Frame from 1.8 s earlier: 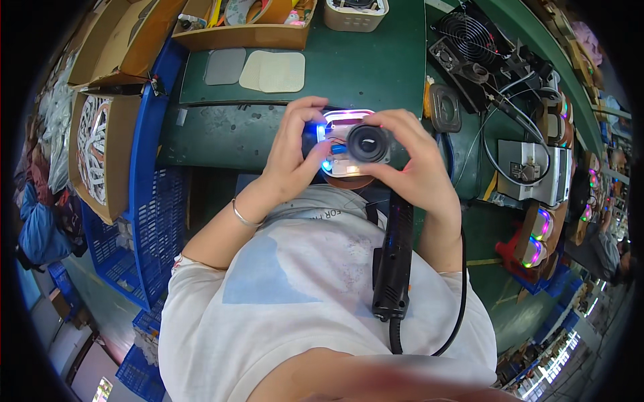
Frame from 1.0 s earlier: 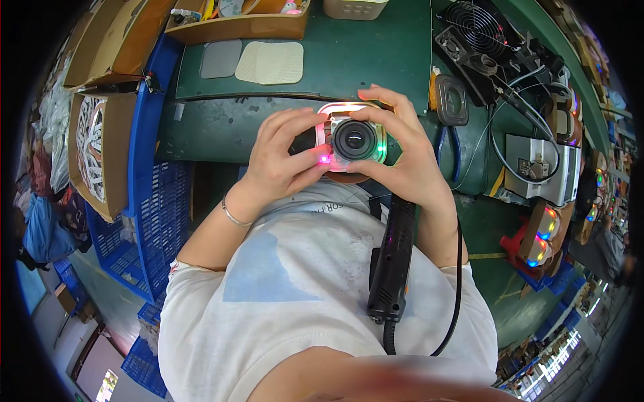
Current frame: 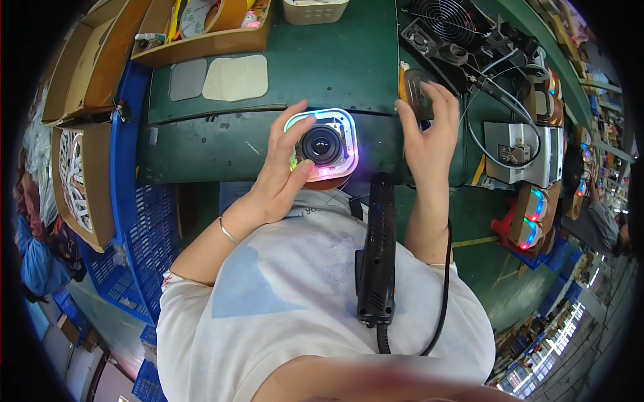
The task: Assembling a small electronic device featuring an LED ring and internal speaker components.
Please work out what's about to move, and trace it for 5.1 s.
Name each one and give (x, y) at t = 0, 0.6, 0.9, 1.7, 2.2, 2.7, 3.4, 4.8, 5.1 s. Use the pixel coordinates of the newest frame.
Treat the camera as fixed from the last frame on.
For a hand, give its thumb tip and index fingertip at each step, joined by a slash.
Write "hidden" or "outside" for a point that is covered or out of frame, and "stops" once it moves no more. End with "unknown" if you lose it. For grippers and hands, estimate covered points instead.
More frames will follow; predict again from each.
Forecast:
white speaker housing with LED ring and brown strap: (321, 149) (325, 154) (330, 152) (330, 153) (350, 156) (366, 161) (371, 163) (371, 148) (373, 146)
round black speaker driver: (321, 146) (338, 146) (332, 145) (329, 148) (346, 150) (363, 155) (371, 158) (370, 141) (374, 140)
translucent square ring cover: (421, 94) (335, 147) (329, 146) (346, 148) (367, 154) (381, 158) (378, 158) (387, 146) (385, 144)
black corded electric screwdriver: (378, 251) (378, 251) (378, 251) (386, 269) (565, 196) (560, 169) (531, 153) (569, 170) (551, 176)
left hand: (309, 163)/(312, 116) (305, 133)/(309, 94) (319, 140)/(321, 109) (331, 129)/(345, 108) (353, 131)/(364, 116) (371, 138)/(380, 120) (380, 141)/(388, 124) (360, 178)/(370, 163) (362, 178)/(372, 164)
right hand: (401, 107)/(418, 90) (356, 183)/(350, 140) (350, 180)/(337, 113) (402, 297)/(353, 242) (582, 243)/(569, 166) (588, 207)/(563, 146) (556, 256)/(498, 104) (593, 211)/(571, 154) (580, 238)/(555, 150)

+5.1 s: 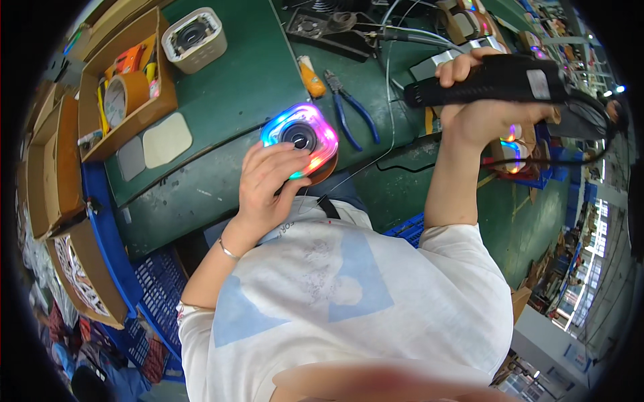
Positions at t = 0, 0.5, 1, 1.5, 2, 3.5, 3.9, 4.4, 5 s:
white speaker housing with LED ring and brown strap: (301, 145) (305, 145) (306, 146) (305, 143) (279, 152) (310, 165) (313, 167) (272, 163) (268, 165)
round black speaker driver: (299, 139) (304, 139) (305, 140) (304, 136) (275, 145) (310, 162) (312, 164) (270, 161) (269, 160)
translucent square ring cover: (299, 139) (304, 139) (305, 140) (304, 136) (276, 145) (310, 162) (312, 164) (270, 161) (269, 160)
black corded electric screwdriver: (488, 83) (417, 137) (406, 127) (427, 118) (514, 74) (393, 64) (380, 46) (443, 74) (372, 90)
left hand: (306, 178)/(306, 161) (309, 180)/(309, 160) (310, 178)/(313, 162) (309, 174)/(310, 158) (269, 152)/(248, 123) (309, 143)/(305, 122) (306, 147)/(303, 125) (258, 143)/(252, 124) (184, 154)/(160, 124)
right hand: (557, 133)/(479, 55) (523, 194)/(390, 98) (417, 121)/(360, 127) (516, 168)/(366, 100) (563, 99)/(512, 53) (520, 138)/(336, 47) (477, 116)/(321, 98) (526, 117)/(450, 40) (410, 107)/(379, 102)

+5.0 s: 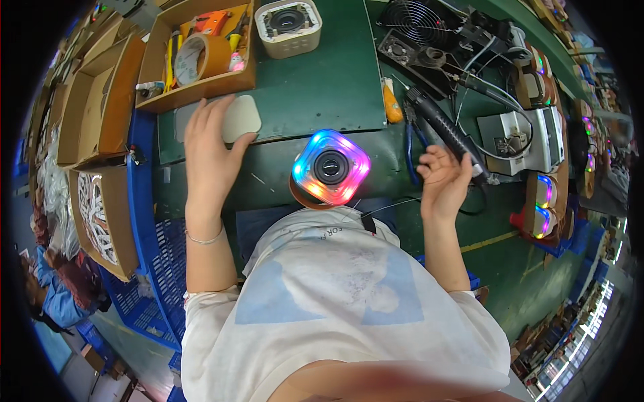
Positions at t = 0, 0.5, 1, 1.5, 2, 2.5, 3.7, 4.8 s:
white speaker housing with LED ring and brown strap: (329, 171) (329, 169) (322, 169) (320, 175) (322, 170) (323, 170) (315, 163) (325, 180)
translucent square ring cover: (331, 167) (329, 166) (323, 165) (321, 171) (322, 168) (324, 167) (315, 163) (324, 194)
cream square speaker grille: (240, 118) (333, 165) (334, 167) (334, 172) (336, 170) hidden hidden (345, 214)
left hand: (248, 134)/(234, 98) (321, 185)/(322, 148) (312, 193)/(339, 164) (313, 199)/(340, 169) (333, 217)/(353, 158) (366, 207)/(381, 147) (369, 201)/(392, 140) (337, 203)/(317, 147)
right hand: (469, 155)/(443, 142) (369, 158)/(368, 141) (367, 159)/(363, 154) (364, 161)/(361, 157) (363, 162)/(361, 154) (357, 168)/(361, 161) (353, 161)/(356, 150) (353, 219)/(356, 150)

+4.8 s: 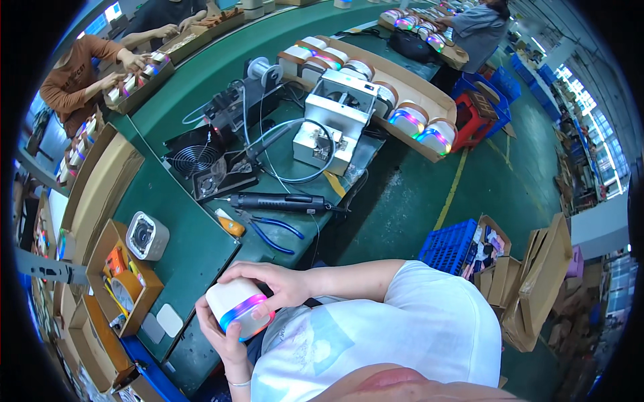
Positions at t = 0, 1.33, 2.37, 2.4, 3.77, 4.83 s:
white speaker housing with LED ring and brown strap: (238, 307) (387, 65) (281, 15) (257, 13) (81, 228) hidden
translucent square ring cover: (247, 315) (387, 67) hidden hidden (77, 225) hidden
cream square speaker grille: (251, 321) (386, 69) hidden hidden hidden hidden
left hand: (235, 320)/(215, 293) (281, 288)/(276, 276) (243, 269)/(241, 263) (238, 271)/(237, 265) (226, 246)/(227, 242) (222, 187)/(221, 179)
right hand: (256, 320)/(223, 281) (387, 76)/(403, 64) (293, 18)/(299, 3) (262, 25)/(267, 6) (70, 222)/(79, 216) (78, 250)/(82, 245)

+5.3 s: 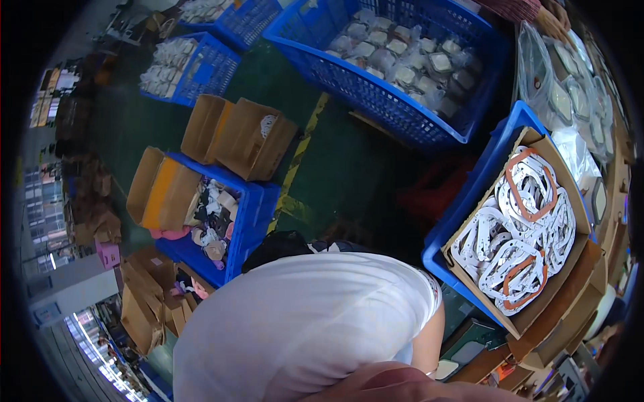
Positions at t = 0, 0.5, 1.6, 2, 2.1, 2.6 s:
left hand: outside outside outside outside outside (410, 401)/outside
right hand: (532, 387)/(532, 385) outside outside outside outside outside

